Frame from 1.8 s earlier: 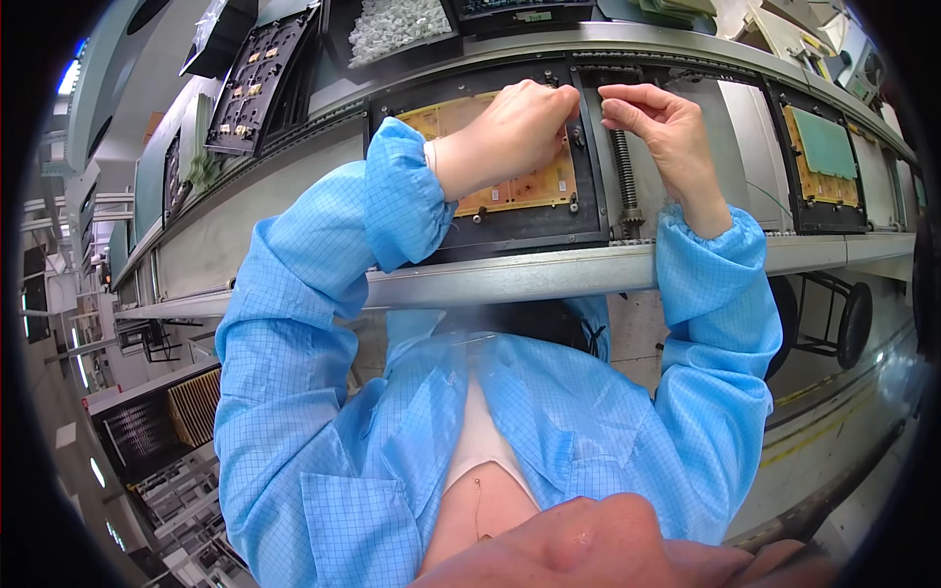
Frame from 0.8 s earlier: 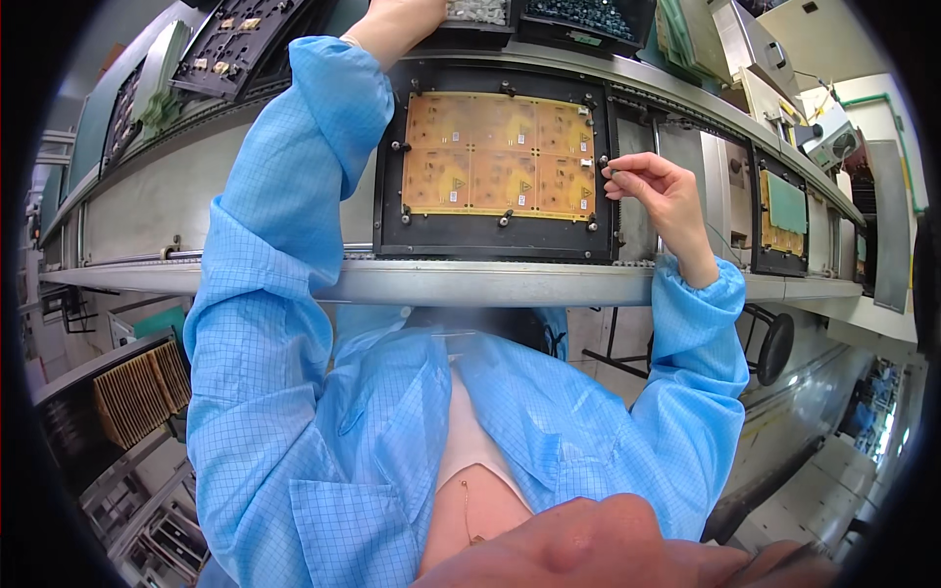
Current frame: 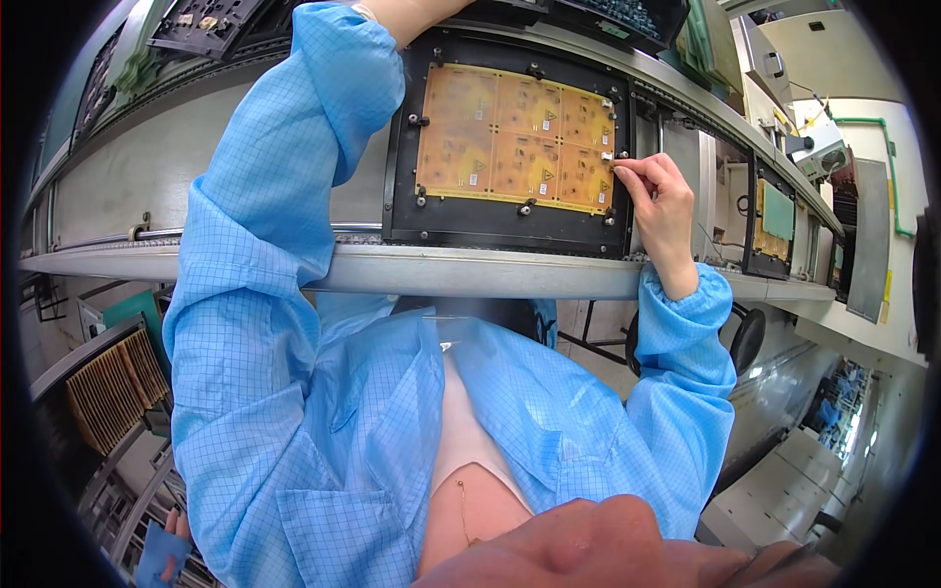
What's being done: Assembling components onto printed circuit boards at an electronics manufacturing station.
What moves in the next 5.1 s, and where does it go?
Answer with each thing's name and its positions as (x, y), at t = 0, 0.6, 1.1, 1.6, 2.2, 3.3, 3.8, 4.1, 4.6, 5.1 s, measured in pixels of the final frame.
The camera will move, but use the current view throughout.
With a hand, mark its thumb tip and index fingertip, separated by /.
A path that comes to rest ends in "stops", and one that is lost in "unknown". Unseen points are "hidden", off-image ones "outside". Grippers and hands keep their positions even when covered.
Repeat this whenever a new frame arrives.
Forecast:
small dark capacitor: (613, 165) (616, 165) (550, 154) stops
small white connector: hidden hidden hidden (487, 10) (484, 70) (504, 73) (534, 80) stops
small dark capacitor: hidden hidden hidden hidden hidden (584, 63) (585, 85) (581, 100) (552, 101) (536, 89)
left hand: outside outside outside (463, 20)/(470, 17) (447, 82)/(459, 75) (465, 69)/(471, 62) (486, 35)/(490, 32) outside outside outside
right hand: (624, 168)/(622, 163) (630, 167)/(631, 162) (613, 155)/(611, 156) outside outside (559, 68)/(541, 59) (564, 92)/(555, 85) (577, 111)/(565, 97) (569, 114)/(560, 106) (573, 102)/(573, 92)

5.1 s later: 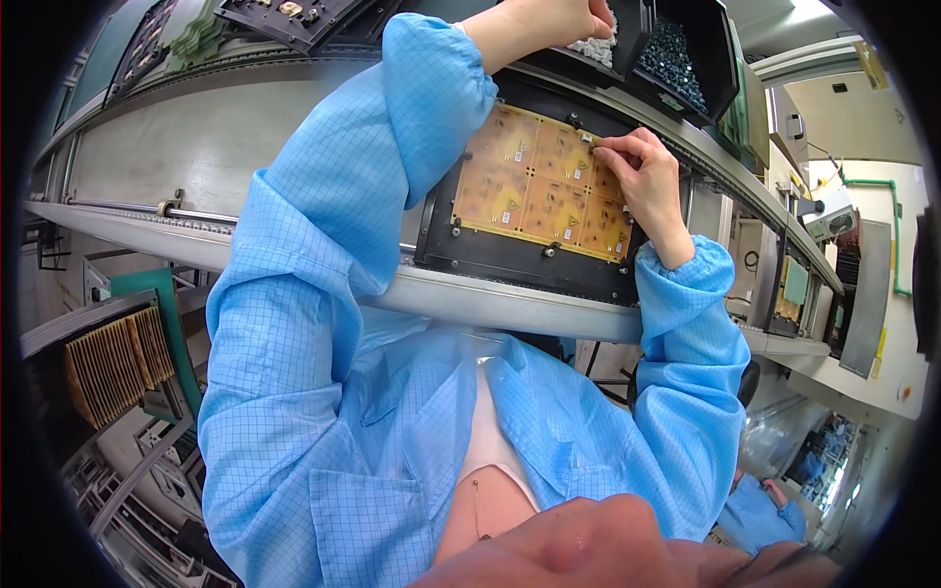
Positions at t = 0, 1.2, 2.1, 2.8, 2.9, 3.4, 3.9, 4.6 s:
small white connector: hidden (600, 100) (580, 173) (581, 187) stops
small dark capacitor: hidden hidden (620, 68) (607, 186) (605, 195) (598, 195) (597, 194) (589, 196)
left hand: (607, 32)/(598, 22) (562, 91)/(571, 85) (534, 163)/(542, 153) (518, 13)/(508, 13) (522, 12)/(512, 14) (540, 6)/(540, 8) (575, 10)/(564, 4) (542, 139)/(537, 135)
right hand: (603, 150)/(604, 141) (664, 67)/(663, 58) (625, 72)/(621, 61) (613, 194)/(603, 178) (612, 203)/(601, 184) (604, 198)/(601, 188) (609, 197)/(607, 186) (638, 43)/(641, 34)

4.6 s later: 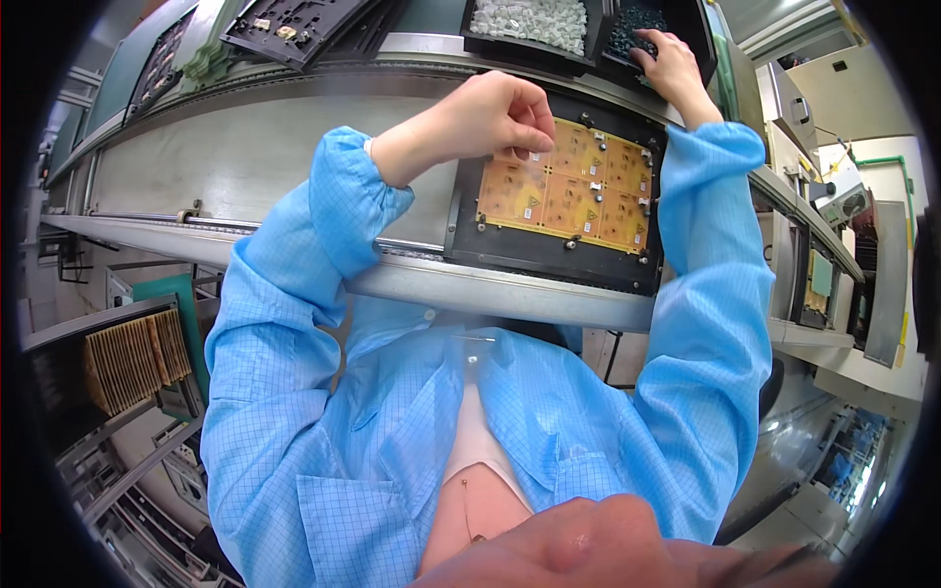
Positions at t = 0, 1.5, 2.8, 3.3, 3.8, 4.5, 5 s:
small white connector: (535, 154) (518, 114) (623, 152) stops
small dark capacitor: hidden (580, 103) (630, 163) (627, 157) (633, 165) (646, 173) (655, 169)
small white connector: hidden hidden hidden (610, 124) (619, 149) hidden hidden
left hand: (547, 143)/(542, 140) (478, 112)/(498, 94) (556, 38)/(547, 31) (595, 118)/(594, 109) (604, 149)/(610, 141) (610, 146)/(618, 139) (624, 143)/(628, 137)
right hand: (638, 42)/(639, 32) (573, 98)/(574, 91) (637, 157)/(616, 146) (630, 161)/(622, 149) (647, 167)/(639, 157) (659, 168)/(653, 150) (670, 165)/(659, 149)

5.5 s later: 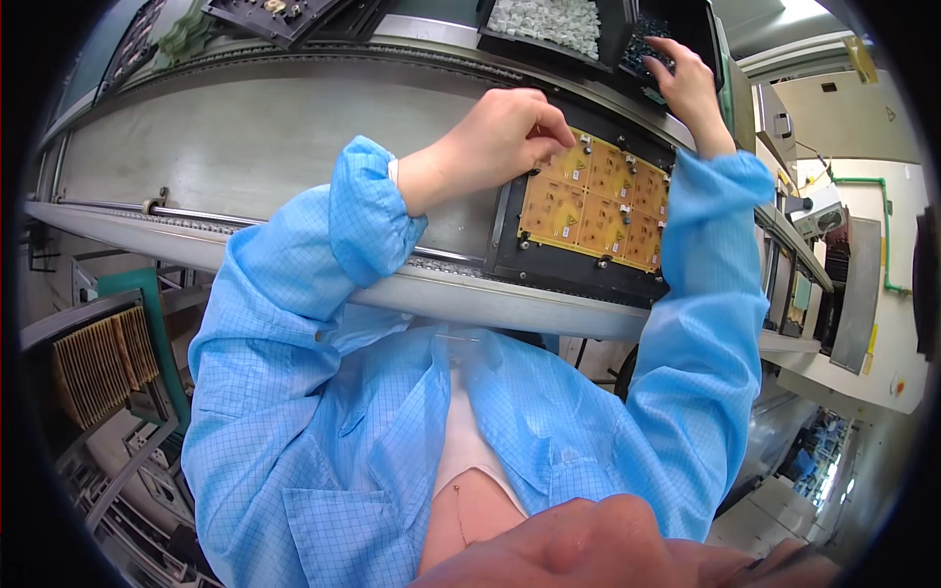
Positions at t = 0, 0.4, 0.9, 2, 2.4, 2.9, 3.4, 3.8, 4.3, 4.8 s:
green notched cover plate: hidden hidden hidden hidden hidden hidden hidden outside hidden (476, 129)
small white connector: (565, 151) (442, 168) (417, 151) (469, 178) (469, 178) (469, 178) (469, 178) (469, 178) (469, 178) hidden
small dark capacitor: hidden hidden hidden (530, 187) (539, 190) (553, 191) (528, 187) (508, 185) (484, 182) hidden
left hand: (551, 147)/(560, 140) (458, 160)/(469, 156) (432, 145)/(444, 139) (441, 149)/(443, 148) (457, 154)/(459, 152) (477, 152)/(479, 147) (308, 15)/(307, 8) (221, 4)/(188, 21) unknown
right hand: (644, 57)/(644, 43) (553, 30)/(559, 28) (517, 11)/(522, 11) (529, 192)/(527, 183) (542, 195)/(545, 188) (555, 195)/(562, 194) (654, 187)/(663, 191) (654, 192)/(655, 200) (614, 190)/(609, 188) (582, 171)/(566, 172)

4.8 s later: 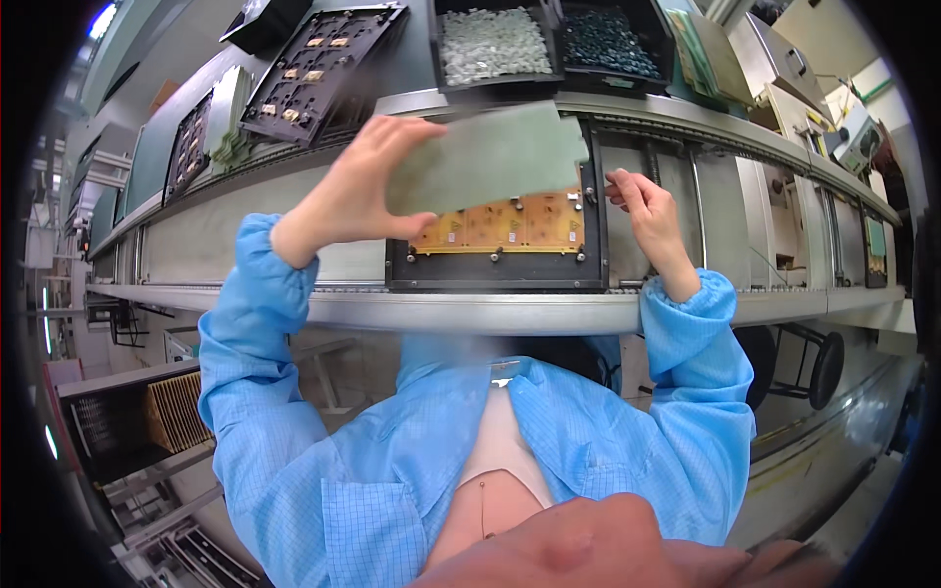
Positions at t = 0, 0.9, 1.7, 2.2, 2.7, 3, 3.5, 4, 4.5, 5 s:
green notched cover plate: (485, 157) (500, 174) (522, 174) (541, 170) (544, 170) (529, 175) (540, 180) (540, 178) (500, 175) (499, 172)
left hand: (418, 209)/(437, 127) (444, 211)/(469, 147) (467, 205)/(497, 133) (450, 197)/(448, 182) (453, 199)/(451, 187) (473, 217)/(471, 151) (477, 215)/(489, 148) (468, 219)/(485, 149) (423, 217)/(436, 155) (414, 214)/(427, 157)
right hand: (619, 174)/(608, 180) (602, 172)/(595, 174) (566, 208)/(556, 138) (570, 208)/(559, 137) (574, 212)/(565, 145) (565, 214)/(557, 150) (555, 136)/(556, 131) (595, 133)/(594, 126) (600, 205)/(599, 185) (590, 200)/(597, 187)

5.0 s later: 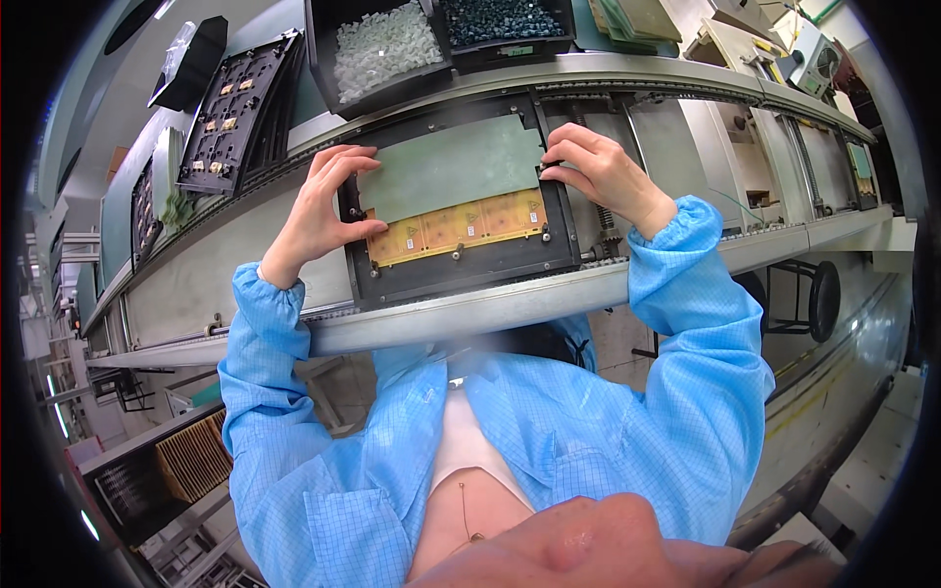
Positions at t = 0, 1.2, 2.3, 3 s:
black carrier with yellow circuit board: (453, 215) (482, 205) (726, 149) (726, 149)
green notched cover plate: (450, 166) (721, 125) stops
empty black carrier tray: (235, 115) (235, 115) (252, 103) (338, 267)
left hand: (377, 226)/(376, 167) (404, 184)/(397, 164) (297, 122)/(298, 123) (344, 303)/(363, 273)
right hand: (549, 174)/(554, 159) (480, 272)/(478, 257) (622, 179)/(636, 173) (527, 128)/(506, 151)

